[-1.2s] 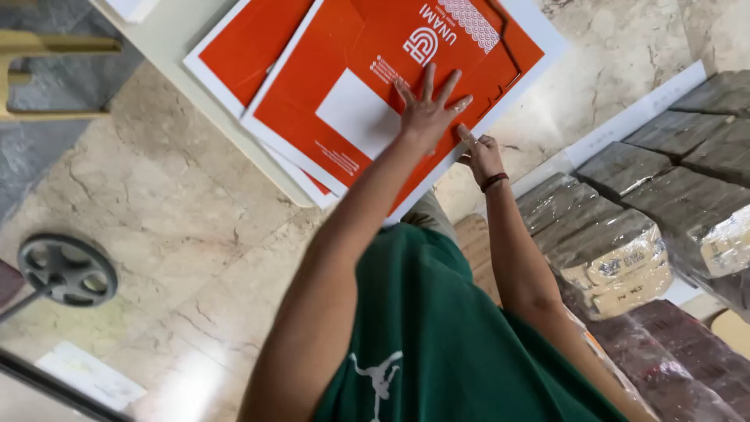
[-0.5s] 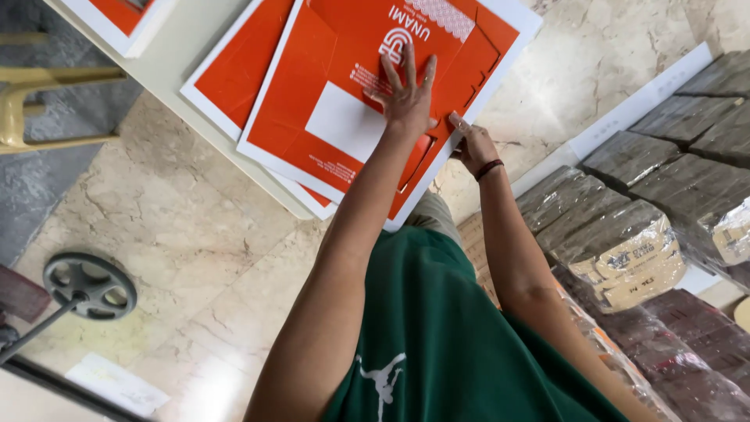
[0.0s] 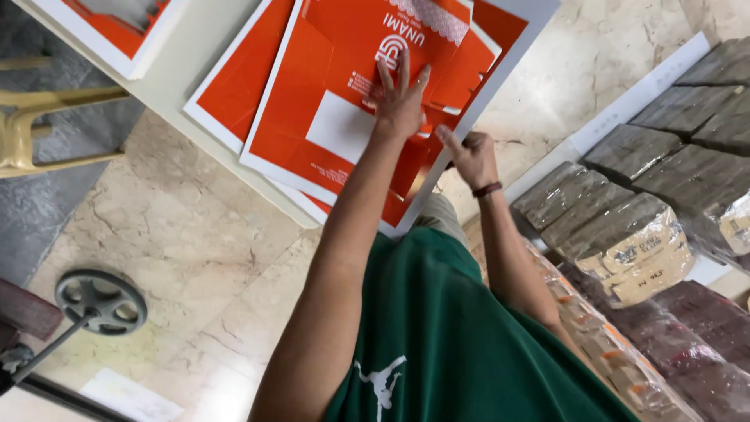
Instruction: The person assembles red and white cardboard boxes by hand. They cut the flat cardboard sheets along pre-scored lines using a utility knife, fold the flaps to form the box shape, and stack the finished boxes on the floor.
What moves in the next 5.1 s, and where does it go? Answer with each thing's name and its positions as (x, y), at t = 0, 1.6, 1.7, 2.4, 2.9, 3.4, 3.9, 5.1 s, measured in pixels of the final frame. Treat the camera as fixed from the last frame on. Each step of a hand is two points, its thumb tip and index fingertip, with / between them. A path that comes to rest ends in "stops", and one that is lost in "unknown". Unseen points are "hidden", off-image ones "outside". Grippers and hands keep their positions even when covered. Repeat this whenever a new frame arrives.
red and white die-cut sheet (outer frame): (381, 88) (376, 98) (381, 100) (414, 110) (402, 218) (350, 171) (338, 134) (333, 120)
left hand: (419, 116)/(427, 63) (359, 175)/(344, 112) (365, 175)/(344, 112) (349, 181)/(319, 161) (306, 180)/(256, 150) (283, 216)/(263, 214) (418, 155)/(388, 113) (450, 109)/(418, 57)
right hand: (440, 128)/(466, 156) (377, 221)/(391, 237) (369, 231)/(379, 242) (481, 171)/(484, 170) (591, 286)/(558, 264) (420, 59)/(429, 8) (465, 95)/(481, 100) (491, 88)/(464, 120)

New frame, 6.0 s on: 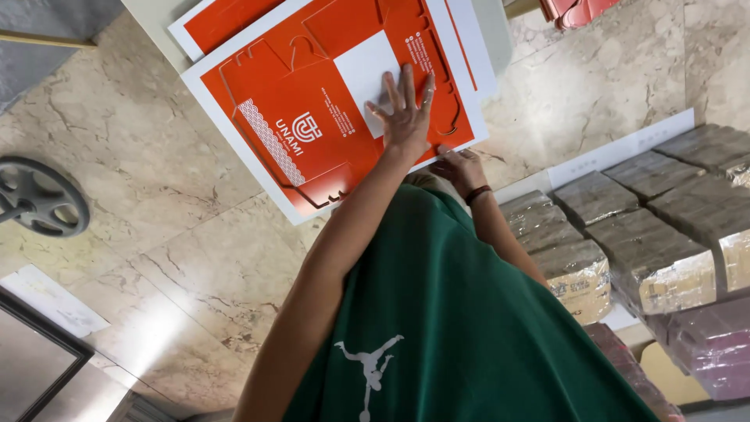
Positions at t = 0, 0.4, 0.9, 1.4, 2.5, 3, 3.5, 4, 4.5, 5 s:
red and white die-cut sheet (outer frame): (334, 100) (333, 94) (335, 97) (340, 101) (345, 97) (348, 97) (336, 90) (342, 87) (345, 83) (348, 80)
left hand: (423, 137)/(431, 74) (417, 128)/(432, 73) (431, 98)/(389, 35) (396, 103)/(389, 50) (369, 146)/(351, 89) (370, 152)/(353, 90) (277, 171)/(248, 173) (291, 169)/(264, 172) (266, 183)/(235, 179) (282, 182)/(251, 178)
right hand: (442, 148)/(444, 151) (425, 147)/(444, 168) (434, 115)/(428, 125) (445, 125)/(440, 135) (373, 152)/(380, 174) (391, 166)/(391, 168) (465, 118)/(471, 132) (447, 42)/(470, 17) (451, 42)/(473, 12) (465, 34)/(483, 11)

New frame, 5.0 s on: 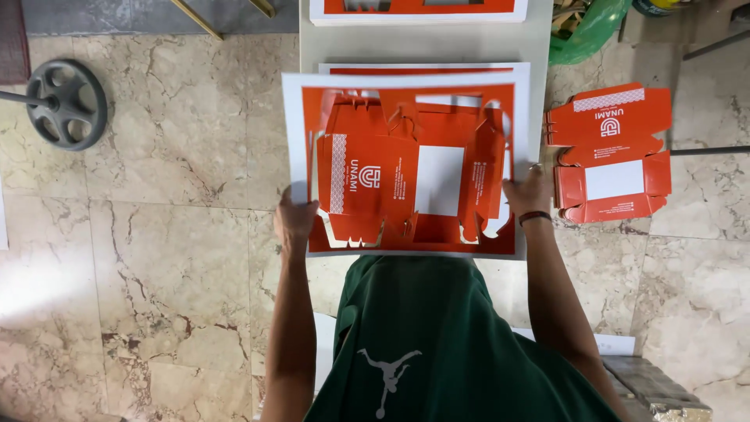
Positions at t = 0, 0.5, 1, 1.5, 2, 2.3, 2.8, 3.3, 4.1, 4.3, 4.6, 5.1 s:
red and white die-cut sheet (outer frame): (410, 164) (405, 132) (410, 66) outside outside outside outside outside stops
red UNAMI flat box blank: (410, 176) (404, 179) (404, 179) (404, 179) (404, 179) (404, 179) (404, 179) (401, 172) (382, 185) (399, 166) (410, 160) (559, 180)
left hand: (319, 202)/(295, 186) (306, 177)/(277, 160) (319, 115)/(295, 96) outside outside (344, 33)/(356, 16) (355, 47)/outside (340, 160)/(314, 149) (299, 179)/(300, 166) (299, 159)/(300, 156) (319, 138)/(320, 108) (506, 103)/(518, 82)
right hand: (504, 181)/(521, 175) (517, 153)/(541, 140) (515, 98)/(539, 83) outside outside (467, 30)/(473, 18) (453, 44)/outside (459, 180)/(490, 160) (458, 180)/(466, 189) (512, 189)/(497, 176) (497, 183)/(489, 175) (620, 235)/(608, 244)

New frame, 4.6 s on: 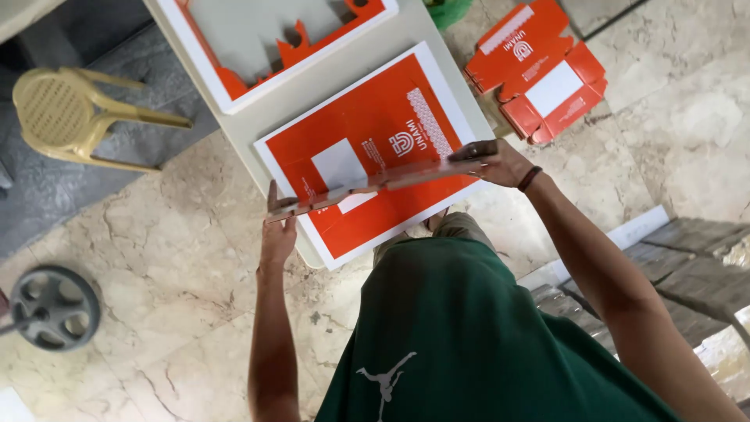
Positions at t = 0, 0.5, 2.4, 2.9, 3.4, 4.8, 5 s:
red UNAMI flat box blank: (381, 185) (516, 124) (534, 80) (532, 83) (533, 87) (542, 69) (547, 67)
left hand: (294, 214)/(279, 190) (430, 92)/(429, 70) unknown
right hand: (465, 161)/(454, 158) (593, 139)/(588, 152) (550, 144)/(560, 155) (562, 134)/(567, 135) (569, 135)/(574, 140) (564, 123)/(558, 134) (565, 123)/(557, 132)

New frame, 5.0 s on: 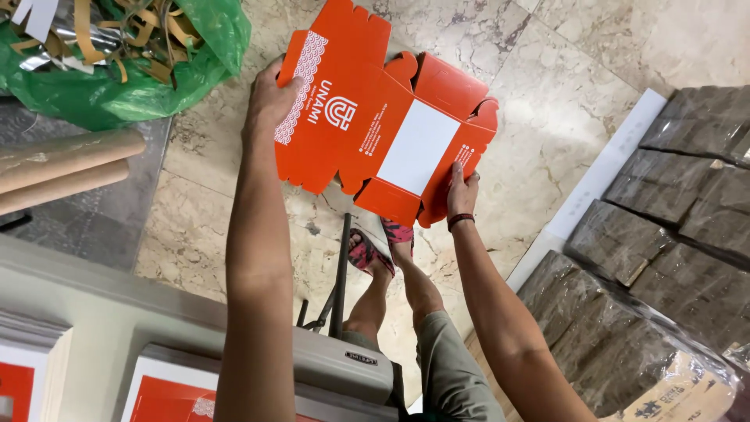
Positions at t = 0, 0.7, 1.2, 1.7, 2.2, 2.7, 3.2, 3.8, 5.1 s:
red and white UNAMI printed sheet: (182, 399) (182, 399) (248, 388) (257, 382) (247, 398) outside outside outside outside
left hand: (299, 79)/(284, 58) (328, 411)/(307, 388) outside outside outside outside outside outside outside
right hand: (461, 163)/(458, 171) (444, 325)/(452, 298) (357, 390)/(351, 367) (352, 333)/(369, 307) (347, 362)/(360, 330) (347, 391)/(352, 354) (361, 378)/(370, 345) (380, 386)/(387, 355) outside/(371, 413)

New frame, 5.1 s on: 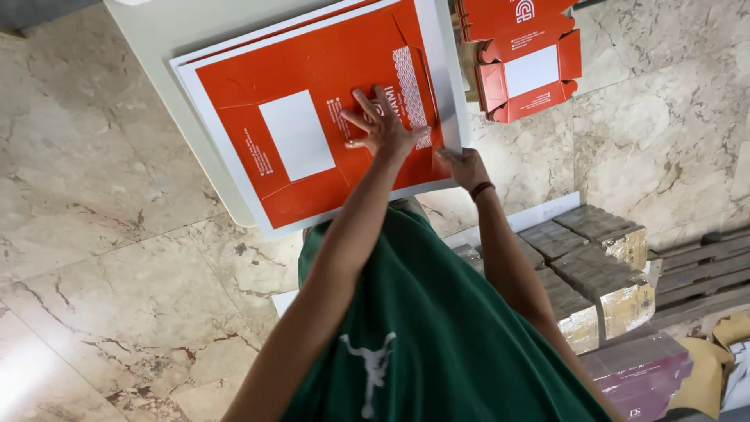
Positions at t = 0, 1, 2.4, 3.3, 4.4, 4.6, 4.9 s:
red and white UNAMI printed sheet: (328, 120) (337, 112) (306, 151) (326, 145) (313, 149) (310, 158) (302, 167)
left hand: (427, 131)/(375, 89) (393, 131)/(398, 63) (211, 152)/(213, 139) (363, 244)/(367, 234) (384, 208)/(379, 201) (324, 246)/(325, 253) (311, 238)/(312, 231)
right hand: (433, 153)/(438, 159) outside (364, 206)/(371, 210) (463, 122)/(463, 138) (416, 201)/(415, 202) (390, 249)/(391, 242) (351, 138)/(366, 133)

